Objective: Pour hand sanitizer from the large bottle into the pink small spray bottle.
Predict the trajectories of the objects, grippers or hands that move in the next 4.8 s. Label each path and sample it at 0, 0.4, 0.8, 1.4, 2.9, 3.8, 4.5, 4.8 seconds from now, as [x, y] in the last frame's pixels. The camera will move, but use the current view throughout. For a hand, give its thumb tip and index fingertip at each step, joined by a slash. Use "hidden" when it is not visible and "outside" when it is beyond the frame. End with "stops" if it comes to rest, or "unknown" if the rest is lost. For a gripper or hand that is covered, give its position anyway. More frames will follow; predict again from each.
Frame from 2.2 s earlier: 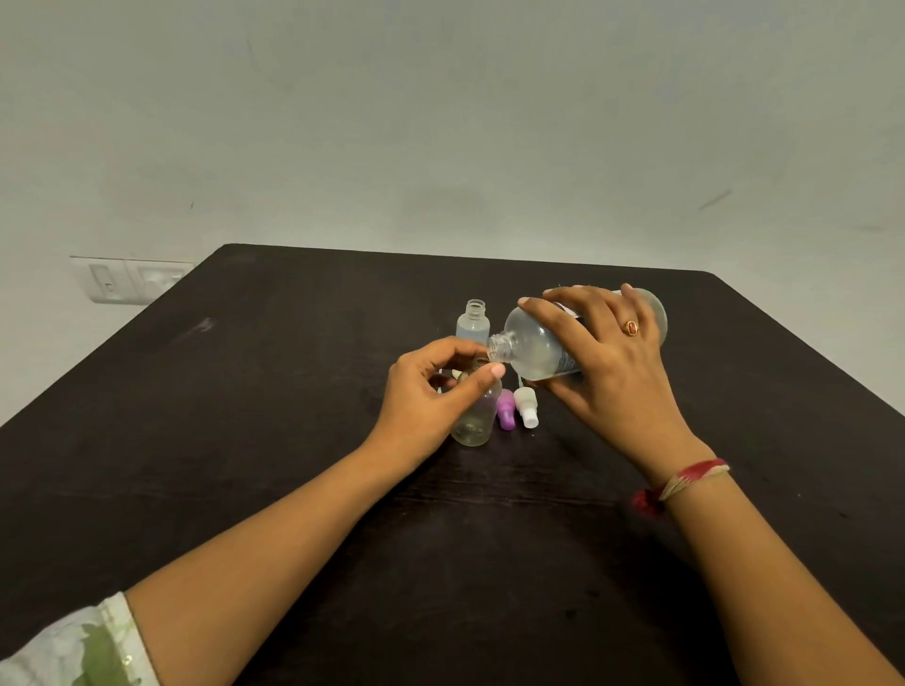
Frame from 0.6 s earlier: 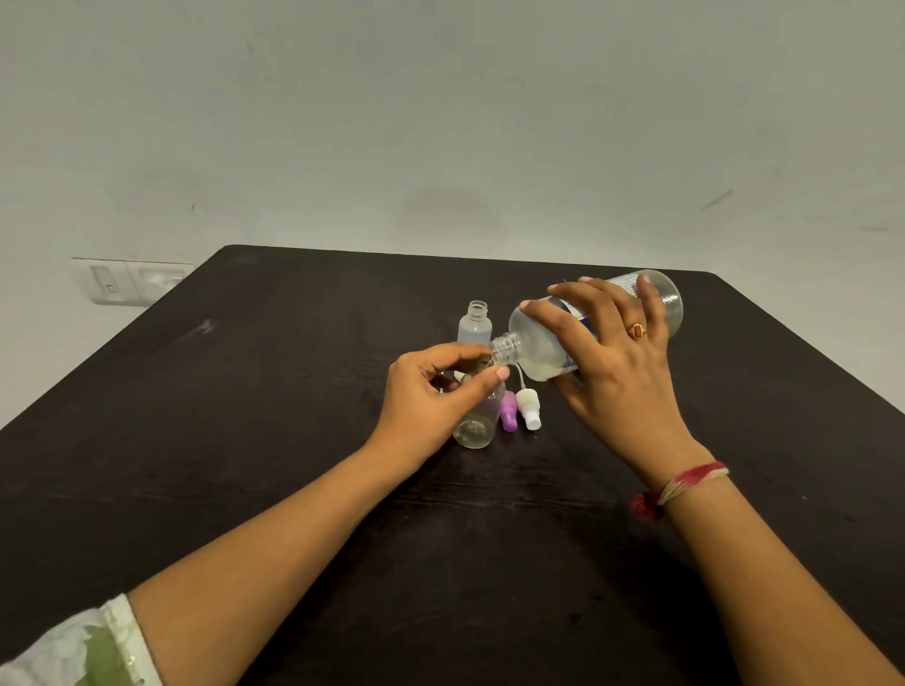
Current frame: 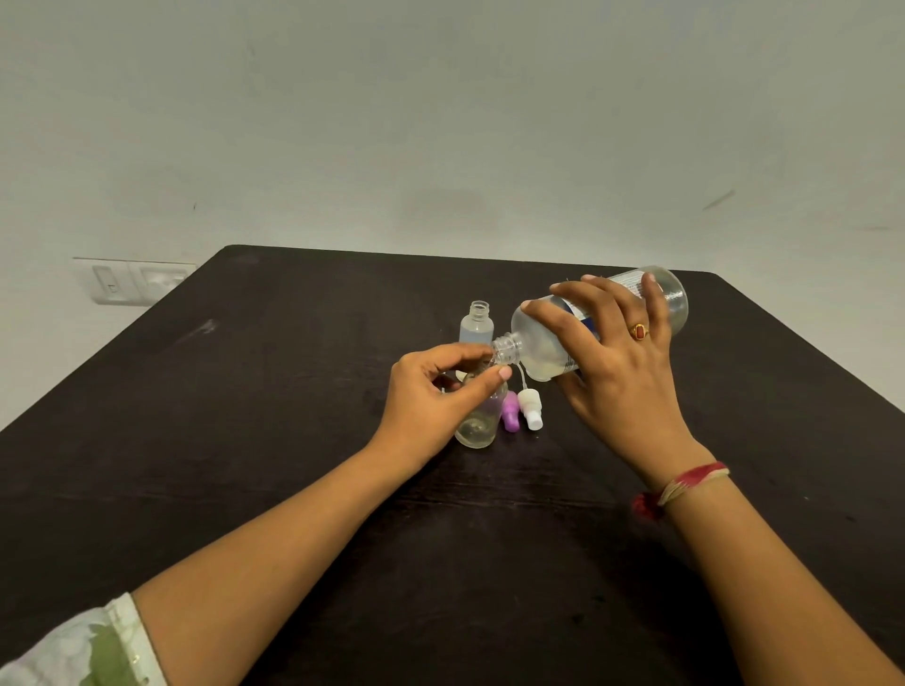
large clear sanitizer bottle: [593, 324] [594, 320] [595, 319] [580, 337] [579, 324] [578, 337] [587, 327] [588, 322]
right hand: [557, 349]/[537, 295] [564, 345]/[537, 293] [567, 343]/[537, 293] [542, 374]/[534, 300] [542, 359]/[586, 280] [571, 374]/[553, 299] [579, 363]/[552, 292] [585, 356]/[552, 289]

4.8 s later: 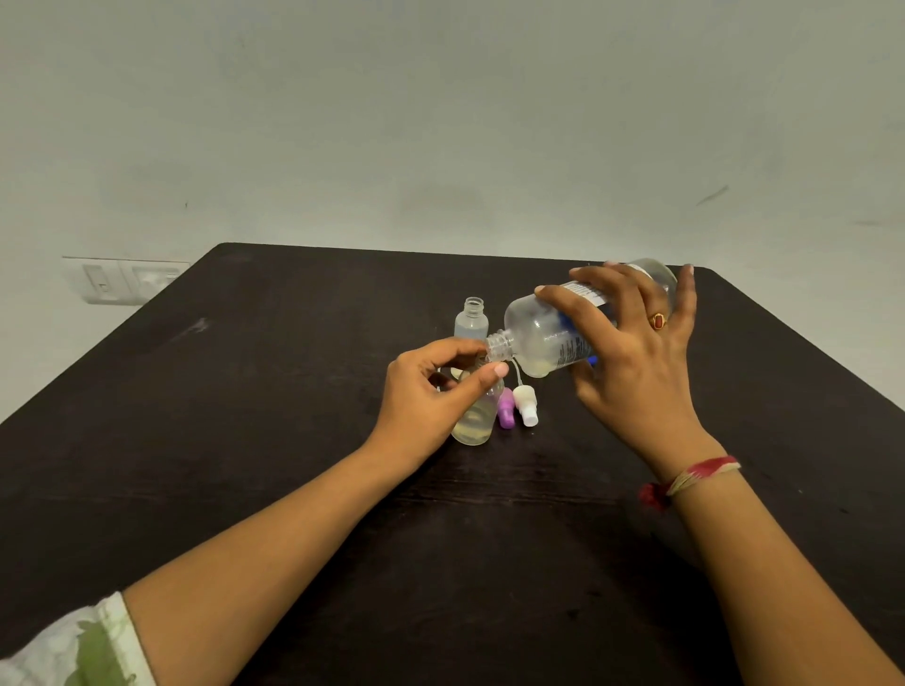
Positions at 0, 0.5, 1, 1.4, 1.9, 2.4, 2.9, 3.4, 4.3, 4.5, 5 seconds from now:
large clear sanitizer bottle: [583, 318] [585, 315] [587, 310] [587, 308] [589, 301] [589, 290] [588, 291] [614, 307] [649, 328] stops
left hand: [501, 366]/[497, 351] [499, 366]/[496, 351] [502, 366]/[494, 351] [500, 365]/[493, 352] [500, 365]/[493, 352] [502, 365]/[499, 349] [501, 366]/[497, 351] [503, 363]/[499, 350] [515, 373]/[498, 353] [520, 390]/[499, 348] [525, 422]/[472, 322]
right hand: [580, 352]/[546, 285] [585, 350]/[547, 282] [584, 344]/[543, 281] [583, 334]/[545, 278] [578, 321]/[541, 274] [578, 313]/[535, 269] [575, 311]/[534, 271] [558, 357]/[563, 277] [612, 317]/[690, 288] [609, 325]/[685, 290] [634, 301]/[724, 287]

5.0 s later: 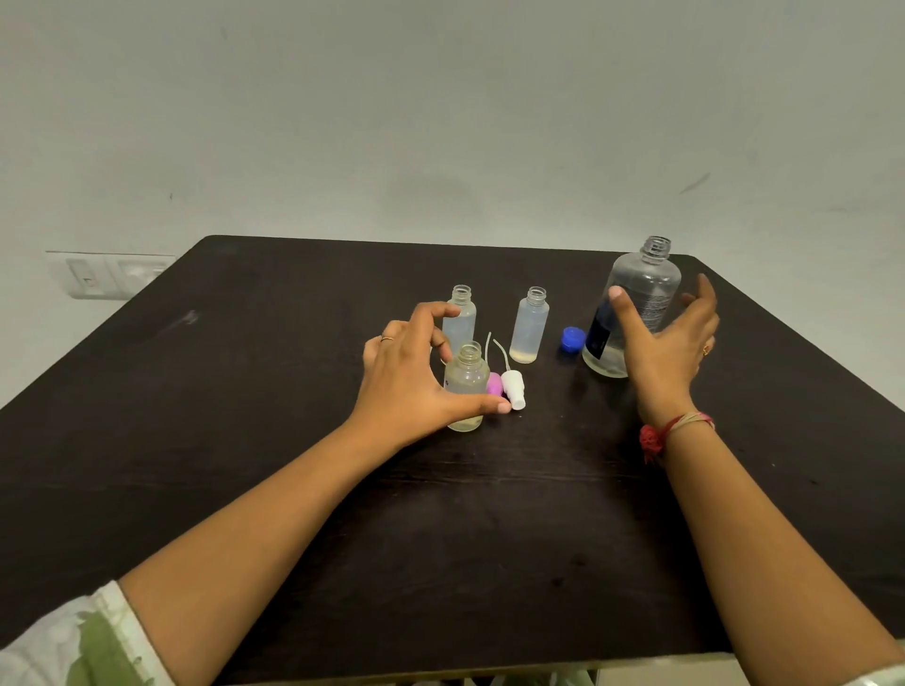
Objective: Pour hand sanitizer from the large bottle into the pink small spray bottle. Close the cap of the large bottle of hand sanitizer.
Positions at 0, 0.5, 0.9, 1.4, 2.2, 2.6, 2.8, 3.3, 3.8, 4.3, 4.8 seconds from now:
large clear sanitizer bottle: [631, 311] [631, 311] [631, 311] [633, 311] [630, 291] [518, 361] [506, 363] [502, 383] stops
small wide yellowish spray bottle: [465, 389] [449, 357] [372, 317] [381, 326] stops
blue bottle cap: [571, 339] [571, 339] [571, 339] [571, 339] hidden hidden hidden [572, 337] [584, 282] [552, 266] [537, 275]
left hand: [511, 404]/[459, 310] [486, 355]/[420, 282] [403, 303]/[324, 262] [409, 321]/[340, 274] [411, 295]/[345, 244] [553, 291]/[533, 278] [543, 302]/[518, 283] [527, 330]/[514, 305] [520, 324]/[509, 305] [520, 322]/[507, 301] [530, 329]/[512, 304]
right hand: [616, 287]/[701, 273] [626, 273]/[714, 249] [622, 276]/[709, 252] [597, 295]/[689, 265] [600, 285]/[662, 249] [513, 344]/[551, 257] [523, 341]/[542, 264] [549, 339]/[585, 310] [576, 288]/[596, 271] [532, 293]/[565, 250] [524, 295]/[516, 237]

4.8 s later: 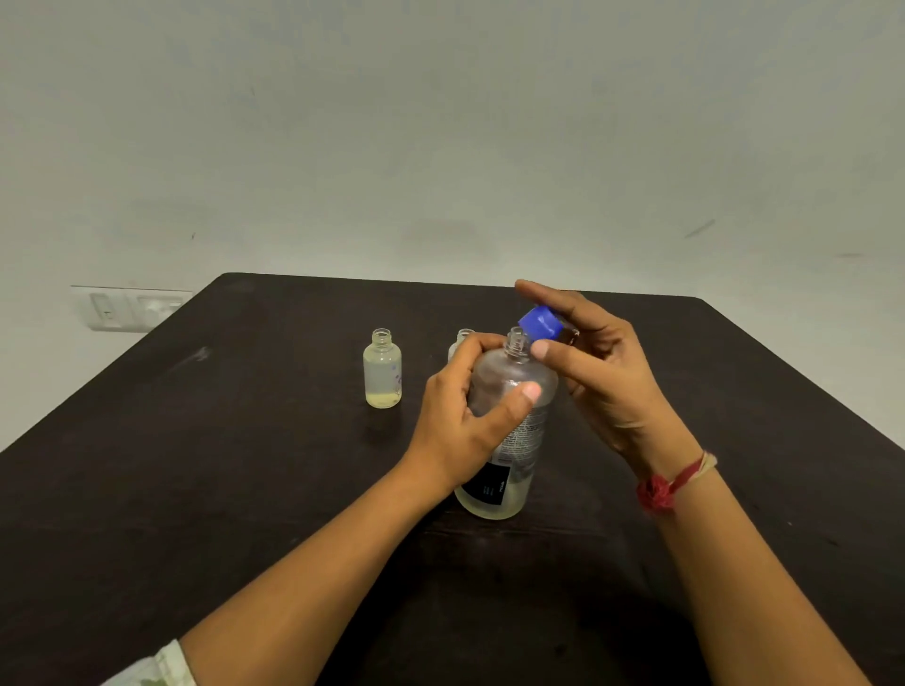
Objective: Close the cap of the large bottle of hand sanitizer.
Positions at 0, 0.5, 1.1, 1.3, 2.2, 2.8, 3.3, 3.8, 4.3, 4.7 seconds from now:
blue bottle cap: [540, 324] [529, 334] stops
right hand: [527, 344]/[519, 287] [514, 333]/[518, 317] [530, 329]/[510, 309] [509, 348]/[532, 328] [520, 337]/[520, 320] [528, 336]/[532, 322] [532, 336]/[535, 323] [525, 337]/[516, 319] [527, 339]/[518, 321] [516, 346]/[514, 322]

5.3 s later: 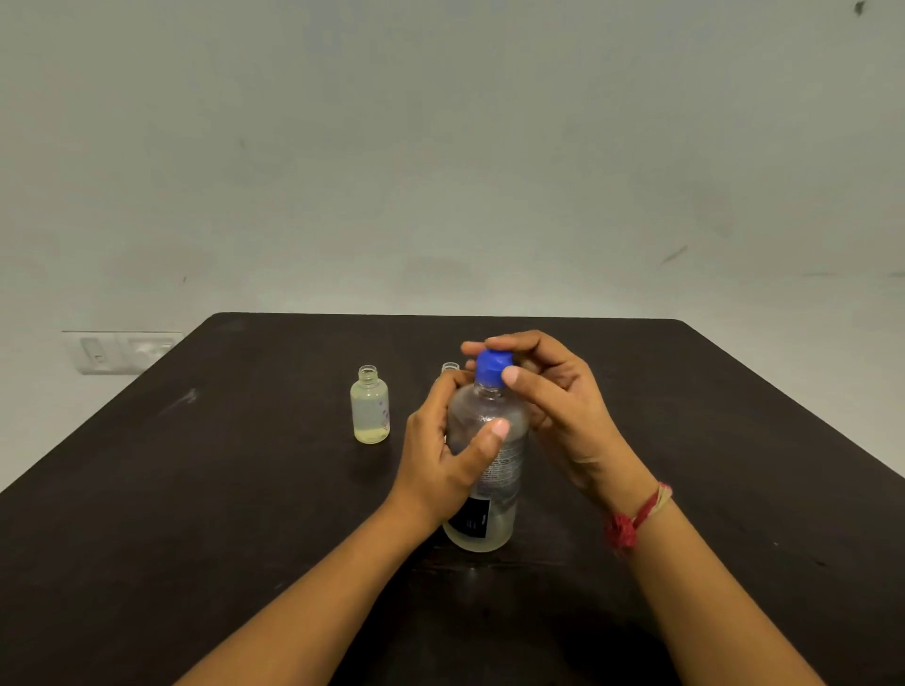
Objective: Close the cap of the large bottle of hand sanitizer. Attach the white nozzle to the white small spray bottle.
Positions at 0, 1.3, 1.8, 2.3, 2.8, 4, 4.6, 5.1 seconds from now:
large clear sanitizer bottle: [485, 463] [484, 462] [483, 461] [467, 438] [559, 372] [618, 378] stops
blue bottle cap: [493, 368] [492, 364] [491, 363] [463, 340] [577, 275] [638, 312] stops
white spray nozzle: hidden hidden hidden hidden hidden [501, 466] [502, 466] [513, 449]
left hand: [505, 409]/[495, 383] [501, 410]/[493, 388] [503, 404]/[488, 384] [482, 381]/[462, 356] [458, 374]/[450, 342] [497, 398]/[472, 362] [475, 396]/[466, 358] [479, 399]/[470, 364]
right hand: [501, 371]/[485, 351] [486, 382]/[480, 324] [485, 394]/[482, 329] [470, 442]/[465, 346] [559, 371]/[562, 307] [605, 358]/[686, 319] [482, 455]/[502, 433] [504, 456]/[507, 430]

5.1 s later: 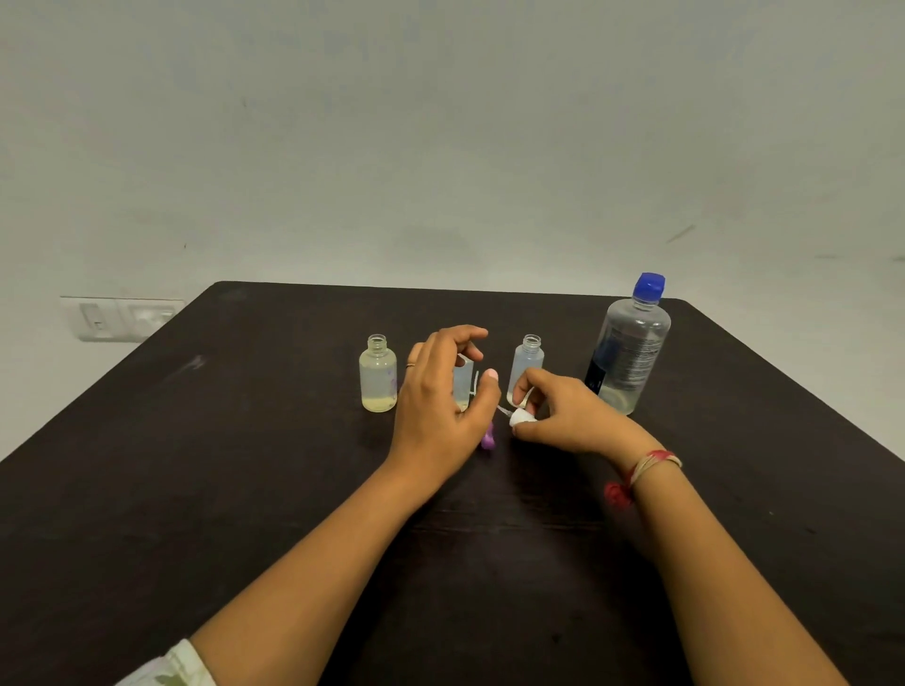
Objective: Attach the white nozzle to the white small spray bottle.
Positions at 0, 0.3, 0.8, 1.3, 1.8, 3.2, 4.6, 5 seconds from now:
white spray nozzle: [522, 419] [575, 353] [603, 319] [617, 310] [628, 320] [543, 371] stops
small slim whitish spray bottle: [526, 366] [526, 366] [535, 360] [534, 379] [532, 412] [530, 417] stops
left hand: [490, 368]/[482, 334] [513, 370]/[492, 326] [557, 362]/[509, 304] [556, 376]/[516, 326] [561, 410]/[517, 362] [560, 413]/[519, 382] stops
right hand: [510, 426]/[513, 402] [559, 352]/[576, 345] [584, 310]/[604, 306] [595, 303]/[601, 296] [614, 301]/[604, 320] [523, 390]/[523, 369] [531, 401]/[512, 360] [517, 405]/[516, 362]

